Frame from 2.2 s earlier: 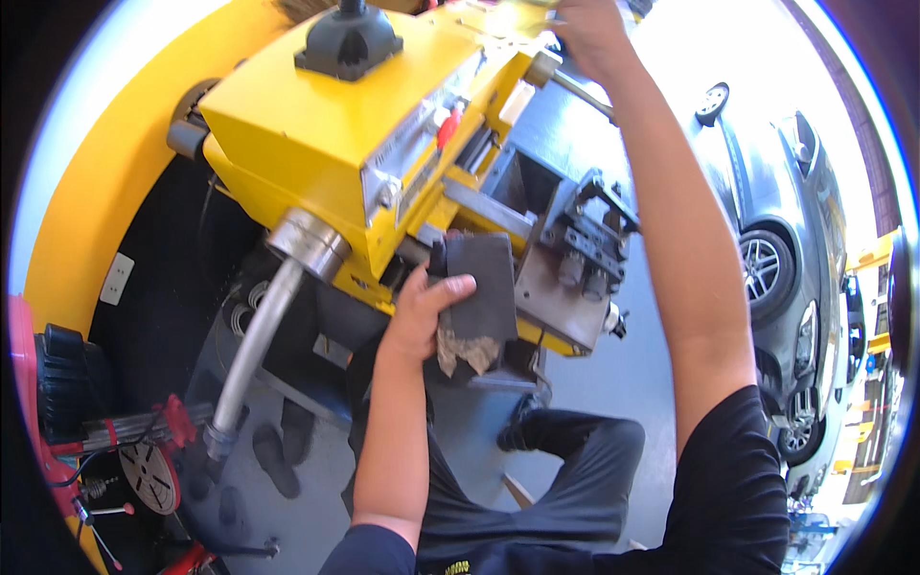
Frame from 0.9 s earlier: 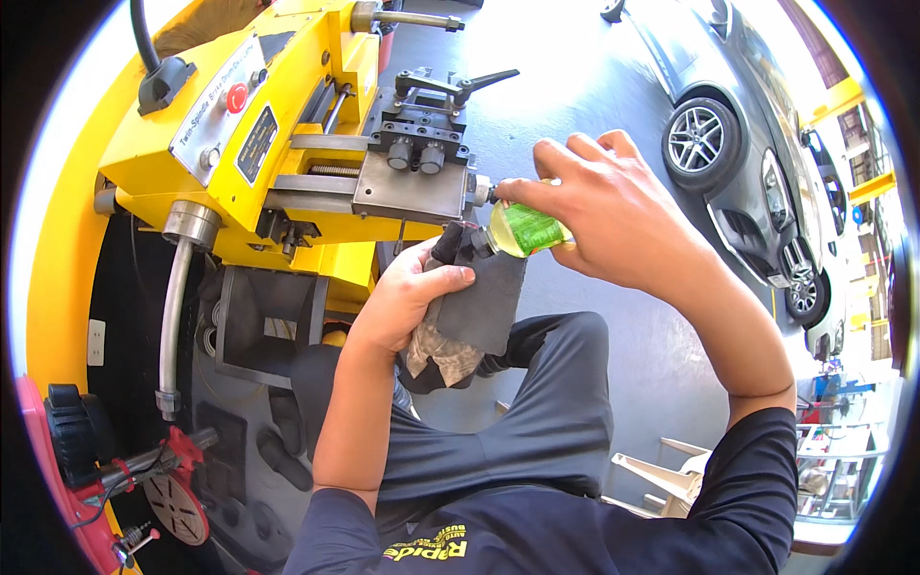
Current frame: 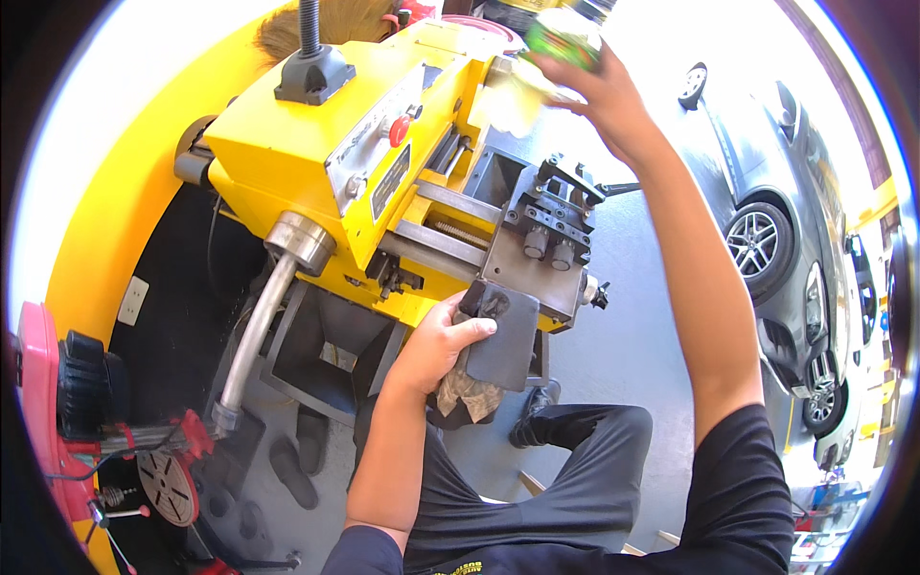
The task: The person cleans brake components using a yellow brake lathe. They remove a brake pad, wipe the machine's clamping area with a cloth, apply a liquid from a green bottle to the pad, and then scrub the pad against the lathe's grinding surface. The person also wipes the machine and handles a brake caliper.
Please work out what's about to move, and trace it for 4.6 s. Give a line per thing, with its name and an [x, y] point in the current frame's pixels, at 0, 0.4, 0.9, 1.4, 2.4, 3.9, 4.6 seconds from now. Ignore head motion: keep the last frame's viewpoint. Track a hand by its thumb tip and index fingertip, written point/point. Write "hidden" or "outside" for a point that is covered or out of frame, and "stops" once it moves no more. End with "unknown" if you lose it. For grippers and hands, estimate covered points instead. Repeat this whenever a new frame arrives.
green-labelled plastic bottle: [563, 43] [414, 21] hidden hidden hidden hidden hidden
dark grey sandpaper sheet: [505, 336] [501, 332] [505, 324] [560, 373] [577, 344] [583, 304] [591, 303]
dirty camouflage and black rag: [464, 391] [461, 380] [472, 374] [512, 409] [481, 391] [489, 366] [495, 354]
left hand: [493, 323]/[498, 301] [487, 315]/[493, 295] [486, 310]/[488, 291] [546, 359]/[546, 341] [495, 328]/[505, 338] [496, 297]/[499, 294] [494, 285]/[499, 286]
right hand: [539, 72]/[565, 40] [392, 30]/outside [502, 101]/[510, 97] [578, 347]/[573, 344] [578, 342]/[574, 329] [551, 312]/[582, 286] [556, 311]/[585, 279]

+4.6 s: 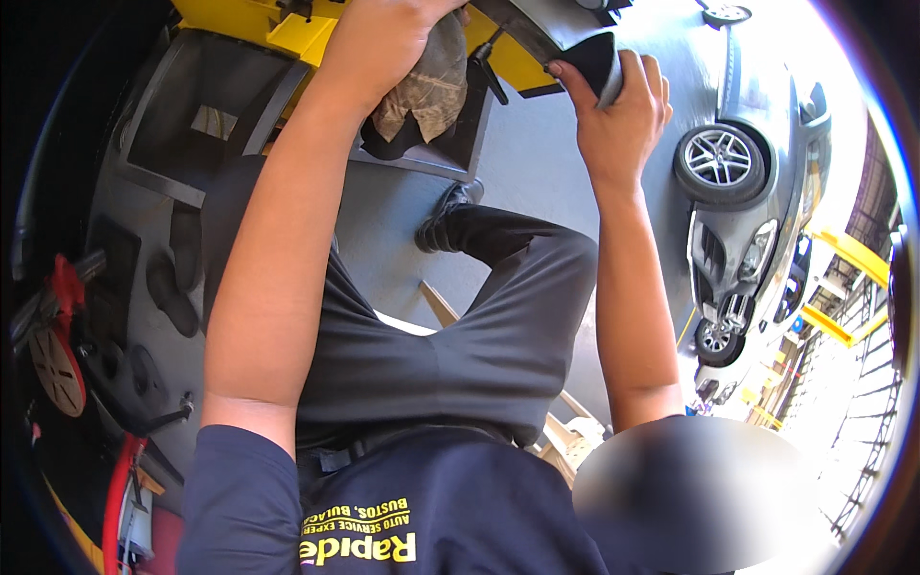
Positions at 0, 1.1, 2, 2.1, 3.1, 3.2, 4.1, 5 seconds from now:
dark grey sandpaper sheet: [594, 66] [541, 14] outside outside [537, 4] outside outside [513, 4]
dirty camouflage and black rag: [425, 89] [417, 78] [412, 62] [404, 62] [420, 71] [414, 57] [414, 74] [419, 75]
left hand: outside outside outside outside outside outside outside outside/[418, 4]
right hand: [538, 57]/[594, 36] [514, 29]/[570, 11] [495, 5]/outside outside [489, 11]/outside [474, 3]/outside outside [481, 7]/outside

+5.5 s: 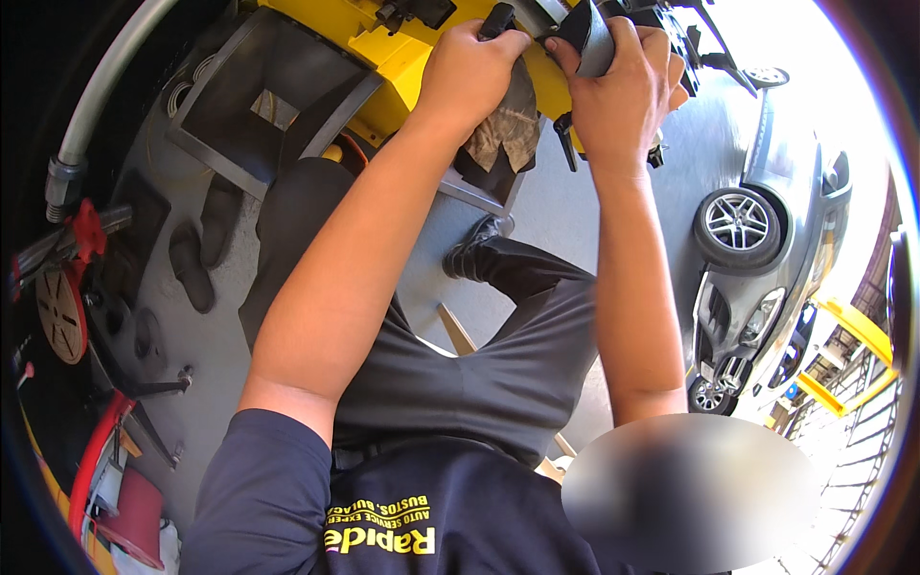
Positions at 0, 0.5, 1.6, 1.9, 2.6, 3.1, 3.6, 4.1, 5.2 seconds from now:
dark grey sandpaper sheet: [586, 37] [582, 44] [625, 112] [641, 134] [641, 126] [631, 109] [669, 123] [644, 156] [632, 150]
left hand: [520, 37]/[507, 41] [516, 29]/[504, 31] [516, 24]/[512, 26] [511, 25]/[514, 30] [515, 26]/[517, 30] [529, 35]/[528, 38] [518, 26]/[522, 27] [525, 35]/[529, 42] [531, 39]/[530, 47]
right hand: [547, 41]/[597, 20] [574, 56]/[599, 35] [595, 109]/[631, 94] [605, 128]/[641, 120] [605, 127]/[648, 112] [601, 120]/[643, 102] [640, 135]/[681, 114] [613, 139]/[641, 156] [607, 139]/[634, 150]

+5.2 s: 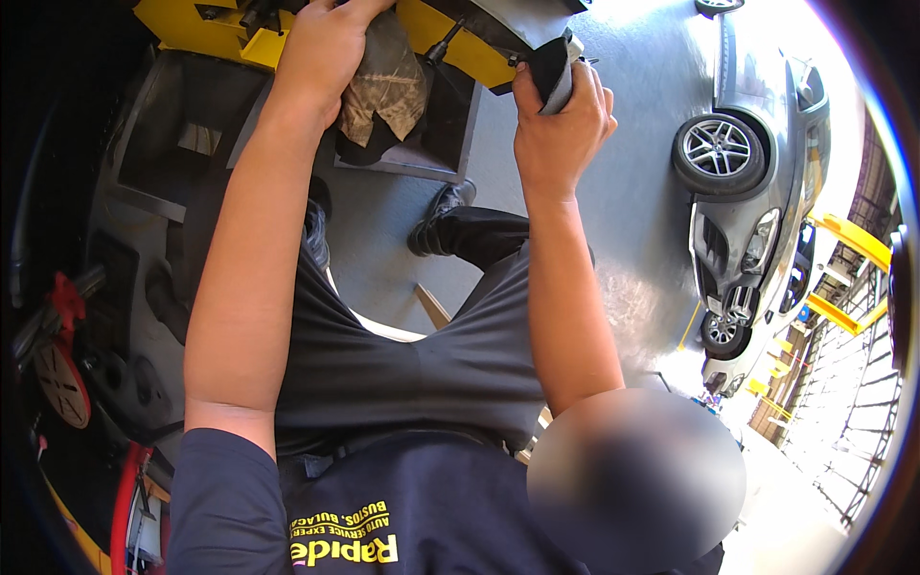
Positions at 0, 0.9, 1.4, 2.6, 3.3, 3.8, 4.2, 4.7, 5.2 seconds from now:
dark grey sandpaper sheet: [551, 72] [530, 53] [496, 42] [513, 20] [583, 60] [536, 77] [542, 81] [542, 75] [550, 73]
dirty camouflage and black rag: [384, 86] [377, 86] [378, 86] [385, 79] [369, 83] [377, 85] [364, 83] [361, 79] [371, 78]
right hand: [516, 67]/[553, 71] [506, 53]/[534, 35] [525, 59]/[517, 20] [483, 32]/[530, 8] [532, 71]/[581, 61] [509, 69]/[546, 81] [515, 68]/[550, 79] [513, 63]/[554, 67] [521, 62]/[560, 67]

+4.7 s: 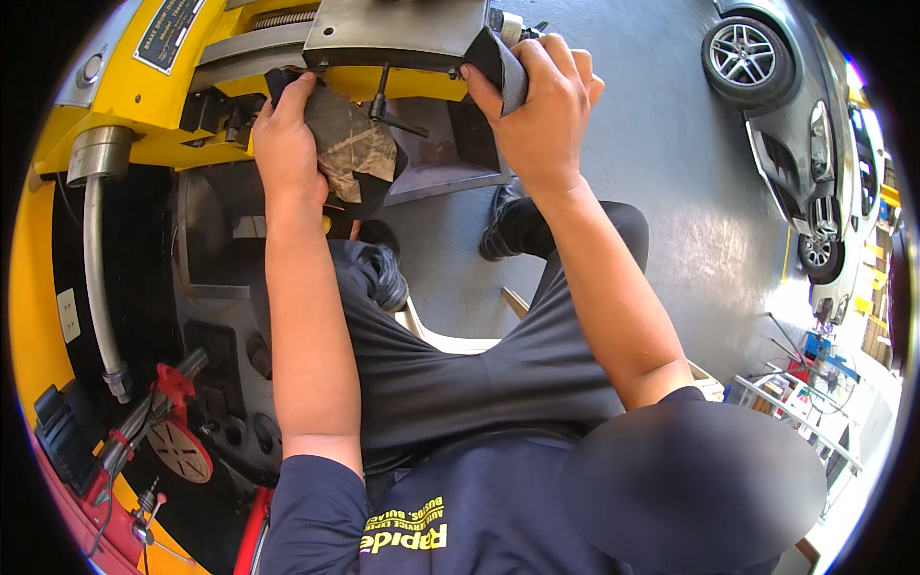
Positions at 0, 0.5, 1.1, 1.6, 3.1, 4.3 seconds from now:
dark grey sandpaper sheet: [497, 69] [503, 65] [437, 55] [468, 51] [377, 48] [382, 32]
dirty camouflage and black rag: [349, 144] [356, 140] [353, 142] [357, 139] [360, 142] [375, 141]
left hand: [304, 79]/[313, 71] [309, 76]/[316, 73] [297, 73]/[312, 71] [297, 75]/[314, 76] [305, 71]/[319, 70] [322, 70]/[331, 68]
right hand: [465, 72]/[505, 56] [470, 68]/[510, 53] [432, 61]/[448, 35] [440, 61]/[466, 37] [377, 45]/[386, 25] [346, 53]/[375, 13]

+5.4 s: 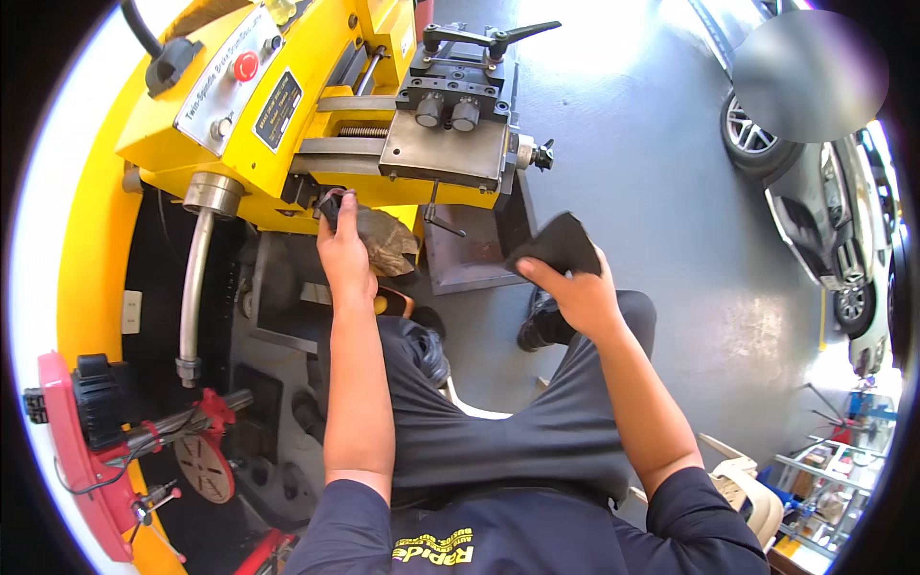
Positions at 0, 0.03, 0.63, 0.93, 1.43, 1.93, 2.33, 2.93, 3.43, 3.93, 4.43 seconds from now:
dark grey sandpaper sheet: [558, 247] [569, 255] [555, 300] [552, 300] [562, 296] [565, 294] [555, 297] [551, 299] [563, 289] stops
dirty camouflage and black rag: [382, 239] [377, 238] [399, 215] [410, 230] [404, 221] [368, 223] [408, 203] [420, 182] [384, 183] [474, 186] [479, 204]
left hand: [347, 196]/[350, 190] [340, 195]/[344, 188] [374, 178]/[368, 174] [389, 187]/[387, 183] [366, 172]/[366, 157] [320, 222]/[343, 205] [378, 183]/[378, 174] [411, 176]/[396, 172] [361, 196]/[368, 177] [453, 156]/[448, 159] [466, 174]/[462, 178]
right hand: [515, 265]/[530, 244] [526, 275]/[540, 255] [528, 313]/[529, 299] [528, 316]/[526, 302] [539, 313]/[538, 301] [542, 307]/[545, 293] [532, 313]/[532, 304] [523, 317]/[529, 306] [537, 301]/[542, 288] stops

